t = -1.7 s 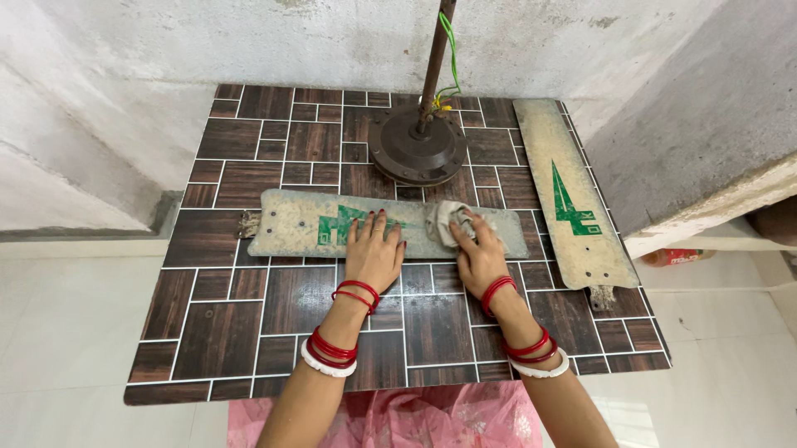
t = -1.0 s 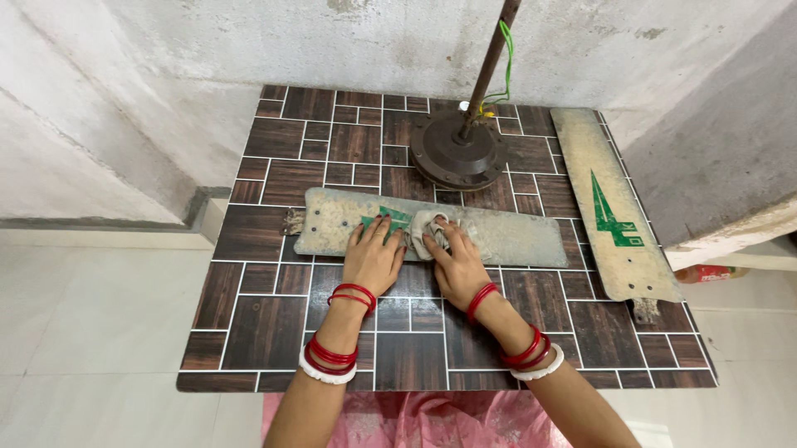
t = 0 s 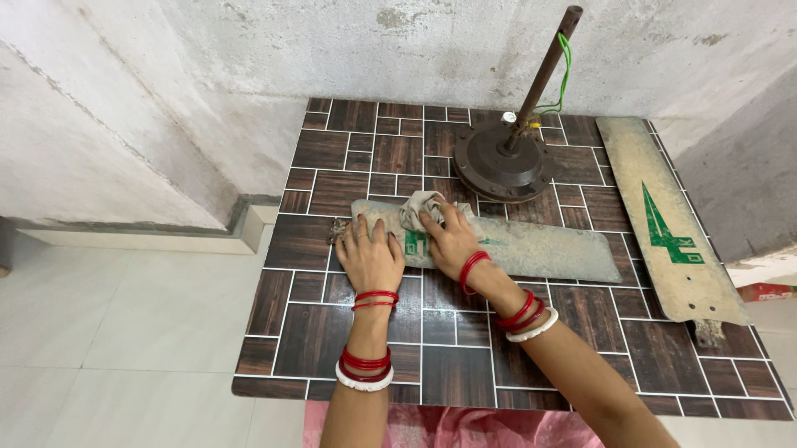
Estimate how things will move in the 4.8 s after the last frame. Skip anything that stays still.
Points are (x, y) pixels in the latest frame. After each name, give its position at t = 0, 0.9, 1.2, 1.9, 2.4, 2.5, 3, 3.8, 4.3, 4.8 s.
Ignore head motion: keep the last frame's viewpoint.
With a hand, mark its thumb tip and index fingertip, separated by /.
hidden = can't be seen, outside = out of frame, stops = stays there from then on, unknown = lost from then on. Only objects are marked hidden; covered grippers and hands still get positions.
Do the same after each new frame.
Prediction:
crumpled grey cleaning cloth: (423, 210) (376, 217) (393, 220) (443, 252) (489, 255) (511, 247) (556, 249) (581, 243) (555, 251) (554, 253)
left hand: (390, 235)/(377, 221) (371, 221)/(335, 204) (370, 222)/(339, 206) (422, 244)/(408, 227) (456, 265)/(445, 243) (464, 270)/(454, 246) (519, 292)/(513, 260) (544, 287)/(540, 259) (537, 284)/(530, 258) (536, 284)/(526, 260)
right hand: (432, 239)/(420, 210) (389, 240)/(373, 228) (417, 246)/(392, 227) (462, 277)/(441, 259) (508, 282)/(489, 260) (523, 274)/(508, 249) (566, 279)/(550, 253) (581, 276)/(572, 245) (565, 285)/(553, 257) (567, 284)/(551, 260)

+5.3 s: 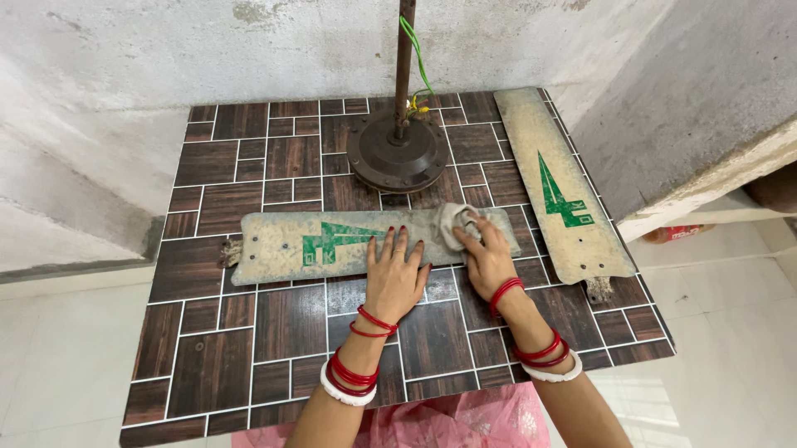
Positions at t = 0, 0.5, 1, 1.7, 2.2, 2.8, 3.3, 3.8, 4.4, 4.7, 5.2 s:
crumpled grey cleaning cloth: (457, 224) (469, 222) (451, 225) (407, 240) (370, 227) (313, 254) (261, 259) (242, 252) (253, 215) (250, 233) (315, 232)
left hand: (428, 264)/(419, 243) (428, 265)/(418, 244) (406, 267)/(394, 243) (364, 275)/(355, 248) (352, 276)/(335, 245) (276, 242)/(263, 230) (179, 250)/(182, 237) (171, 254)/(180, 242) (178, 257)/(184, 242) (222, 242)/(220, 229) (290, 241)/(288, 228)
right hand: (472, 254)/(457, 229) (475, 251)/(464, 224) (459, 256)/(447, 230) (419, 272)/(404, 248) (376, 257)/(366, 232) (321, 291)/(311, 260) (280, 296)/(262, 272) (260, 275)/(243, 260) (261, 240)/(248, 219) (264, 265)/(247, 247) (326, 261)/(313, 238)

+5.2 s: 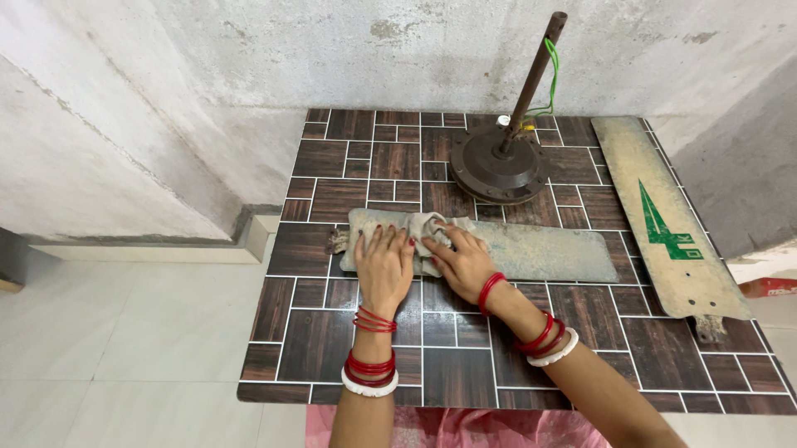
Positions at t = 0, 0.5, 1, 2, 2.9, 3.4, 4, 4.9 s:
crumpled grey cleaning cloth: (428, 234) (488, 236) (520, 250) (595, 240) (572, 254) (577, 244) (586, 241) (607, 241)
dusty fan blade with green logo: (477, 249) (482, 250) (484, 250) (493, 249) (482, 251) stops
left hand: (408, 239)/(402, 227) (462, 270)/(456, 248) (498, 286)/(491, 259) (550, 276)/(545, 255) (545, 275)/(541, 256) stops
right hand: (436, 262)/(426, 239) (485, 264)/(482, 240) (522, 282)/(517, 257) (581, 263)/(592, 238) (572, 273)/(587, 267) (569, 276)/(570, 246) (597, 269)/(578, 243) (605, 266)/(600, 237)

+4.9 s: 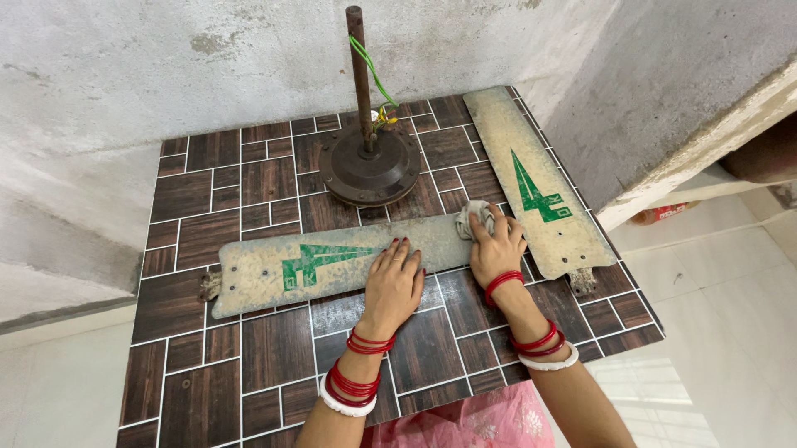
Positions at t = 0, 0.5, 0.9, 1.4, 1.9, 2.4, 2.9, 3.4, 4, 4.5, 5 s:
crumpled grey cleaning cloth: (476, 220) (479, 223) (471, 224) (453, 231) (407, 234) (356, 254) (322, 245) (283, 239) (219, 259) (227, 279) (284, 275)
dusty fan blade with green logo: (356, 259) (356, 259) (357, 259) (350, 262) (357, 260) (355, 261) (356, 260) (357, 259) (334, 263) (342, 261) (356, 263)
left hand: (421, 269)/(416, 251) (420, 270)/(415, 253) (420, 272)/(414, 255) (392, 271)/(383, 250) (380, 276)/(371, 257) (346, 284)/(336, 261) (300, 285)/(289, 267) (267, 283)/(256, 269) (191, 283)/(164, 270) (169, 297)/(170, 275) (252, 280)/(233, 273)
right hand: (479, 245)/(469, 218) (475, 248)/(471, 222) (472, 250)/(466, 223) (451, 261)/(443, 232) (414, 269)/(401, 241) (371, 285)/(348, 261) (337, 277)/(313, 254) (296, 263)/(276, 240) (239, 282)/(215, 270) (259, 298)/(223, 294) (306, 295)/(276, 279)

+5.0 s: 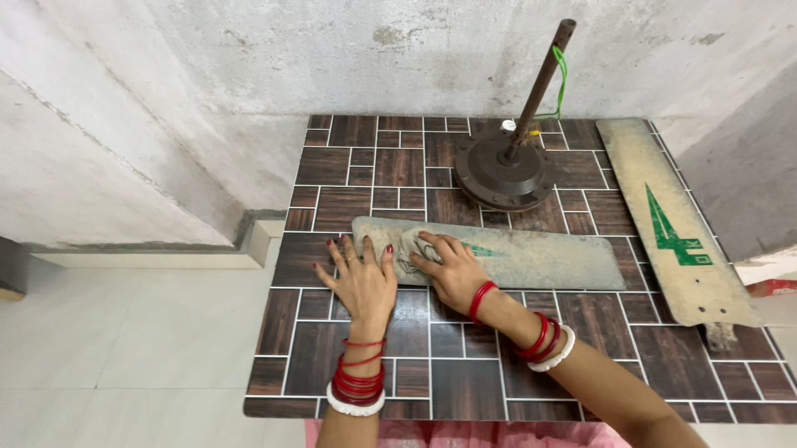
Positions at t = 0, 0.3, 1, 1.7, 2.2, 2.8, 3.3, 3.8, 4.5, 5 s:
crumpled grey cleaning cloth: (418, 251) (469, 261) (574, 248) (573, 252) (580, 228) (549, 230) (539, 238) (545, 225) hidden hidden
dusty fan blade with green logo: (486, 256) (483, 256) (485, 258) (486, 255) (478, 237) (476, 237) (476, 250) (475, 251) (476, 250) (474, 235)
left hand: (387, 250)/(366, 239) (426, 255)/(402, 234) (546, 266)/(532, 238) (555, 272)/(542, 245) (551, 271)/(538, 232) (531, 253)/(506, 218) (531, 267)/(506, 231) (518, 262)/(497, 230) (514, 248)/(512, 208) (509, 235)/(505, 194)
right hand: (434, 276)/(411, 254) (484, 293)/(459, 269) (580, 281)/(566, 254) (577, 285)/(562, 258) (573, 257)/(567, 231) (554, 260)/(539, 237) (546, 265)/(530, 244) (544, 252)/(534, 228) (520, 234)/(515, 205) (517, 221)/(510, 192)

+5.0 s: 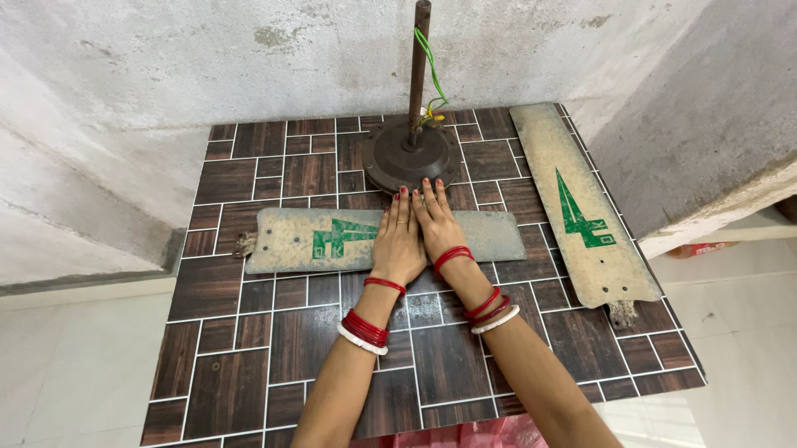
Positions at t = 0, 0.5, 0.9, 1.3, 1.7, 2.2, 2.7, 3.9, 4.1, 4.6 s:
crumpled grey cleaning cloth: hidden hidden (425, 218) (442, 224) (454, 227) (411, 233) (389, 233) (268, 231) (263, 253) (315, 261)
left hand: (420, 235)/(411, 195) (419, 232)/(409, 193) (416, 252)/(401, 218) (420, 247)/(408, 218) (438, 242)/(421, 214) (387, 244)/(376, 218) (307, 243)/(290, 229) (192, 257)/(222, 233) (193, 255)/(223, 231) (281, 237)/(262, 222)
right hand: (427, 221)/(416, 192) (425, 215)/(415, 187) (434, 240)/(425, 215) (446, 246)/(441, 221) (465, 248)/(456, 225) (420, 252)/(410, 229) (394, 256)/(386, 230) (288, 256)/(261, 237) (282, 276)/(255, 260) (331, 278)/(305, 257)

